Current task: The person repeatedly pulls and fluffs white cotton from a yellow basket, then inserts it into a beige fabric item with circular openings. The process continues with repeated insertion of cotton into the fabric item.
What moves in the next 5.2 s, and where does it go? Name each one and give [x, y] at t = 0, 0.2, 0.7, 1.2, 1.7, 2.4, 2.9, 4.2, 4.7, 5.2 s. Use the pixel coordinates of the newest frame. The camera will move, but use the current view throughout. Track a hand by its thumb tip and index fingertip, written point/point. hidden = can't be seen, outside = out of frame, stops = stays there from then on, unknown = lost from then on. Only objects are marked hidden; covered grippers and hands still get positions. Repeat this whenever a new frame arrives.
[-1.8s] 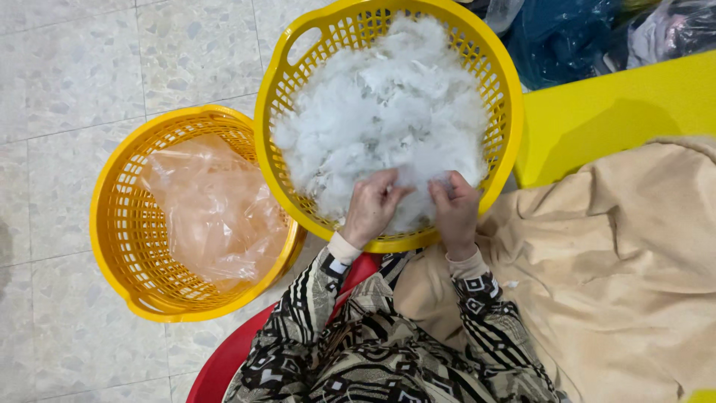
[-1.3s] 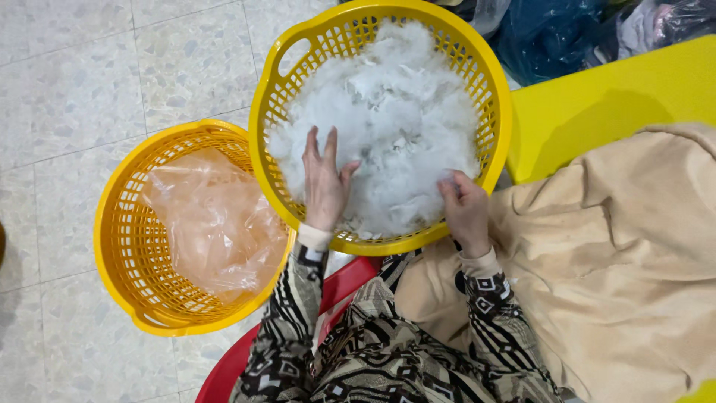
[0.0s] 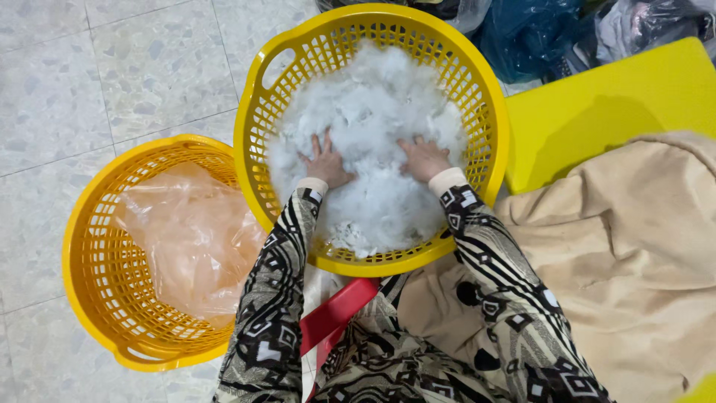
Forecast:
beige fabric cover with black dots: [599, 263] [599, 263] [599, 263] [575, 318] [565, 308] [588, 298] [606, 332] [580, 332] [585, 326] [592, 354]
pile of fluffy white cotton: [367, 146] [367, 142] [384, 179] [370, 202] stops
left hand: [356, 177]/[340, 150] [349, 182]/[333, 145] [379, 209]/[389, 196] [485, 361]/[489, 351] [412, 331]/[416, 329] [477, 301]/[475, 295] [469, 271]/[462, 290] [430, 336]/[445, 316] [492, 341]/[499, 331] [474, 338]/[477, 324]
right hand: [405, 166]/[400, 139] [432, 153]/[436, 111] [518, 305]/[529, 273] [500, 376]/[519, 357] [505, 369]/[509, 361] [545, 339]/[547, 332] [461, 372]/[485, 355] [456, 365]/[472, 359] [526, 366]/[540, 349] [491, 384]/[508, 352]

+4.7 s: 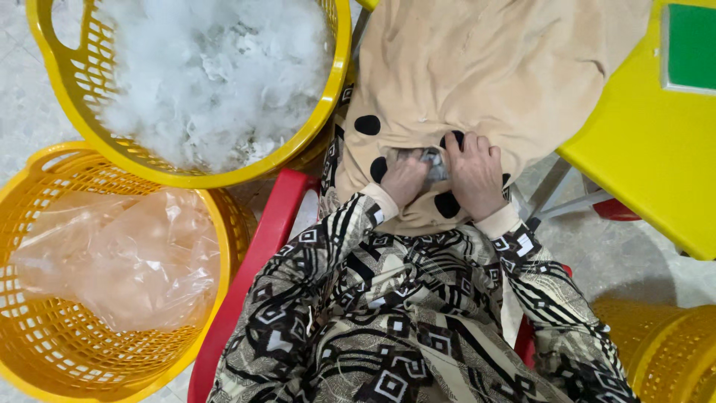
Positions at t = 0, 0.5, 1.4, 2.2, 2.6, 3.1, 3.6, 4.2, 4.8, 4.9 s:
beige fabric cover with black dots: [475, 95] [477, 91] [493, 81] [469, 61] [469, 61] [469, 61] [469, 61] [480, 93] stops
small clump of white stuffing: hidden hidden [412, 170] [435, 140] [427, 22] hidden hidden hidden hidden hidden
left hand: [426, 174]/[427, 162] [401, 169]/[398, 157] [277, 98]/[237, 54] [430, 157]/[424, 115] [353, 133]/[365, 141] [298, 129]/[312, 130] [284, 122]/[253, 81] [407, 187]/[413, 161] [410, 152]/[415, 145] [406, 148]/[412, 139]
right hand: [449, 156]/[449, 132] [426, 185]/[422, 145] [410, 195]/[406, 165] [445, 133]/[440, 122] [439, 17]/[440, 8] [295, 50]/outside [408, 131]/[405, 90] [435, 179]/[443, 162] [431, 176]/[443, 126] [429, 175]/[442, 122]

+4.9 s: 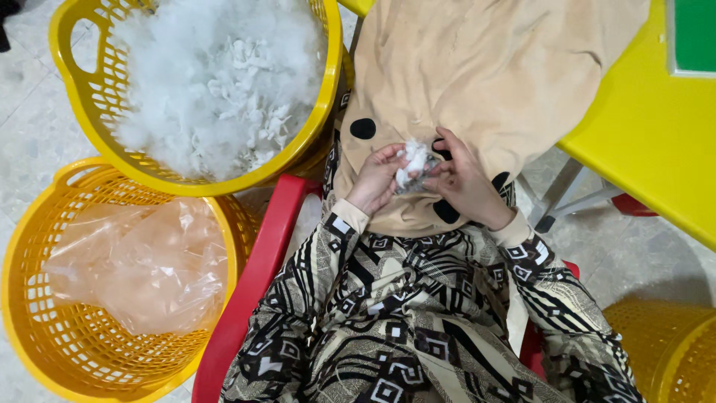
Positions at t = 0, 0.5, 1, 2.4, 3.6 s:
beige fabric cover with black dots: [475, 95] [478, 95] [471, 90] [426, 105] [478, 104]
small clump of white stuffing: hidden hidden [403, 168] [328, 1] hidden
left hand: [407, 155]/[413, 145] [278, 82]/[256, 53] [395, 197]/[372, 141] [215, 86]/[217, 98] [398, 207]/[384, 160]
right hand: [428, 181]/[439, 128] [398, 200]/[399, 161] [400, 179]/[395, 155] outside [404, 198]/[411, 164]

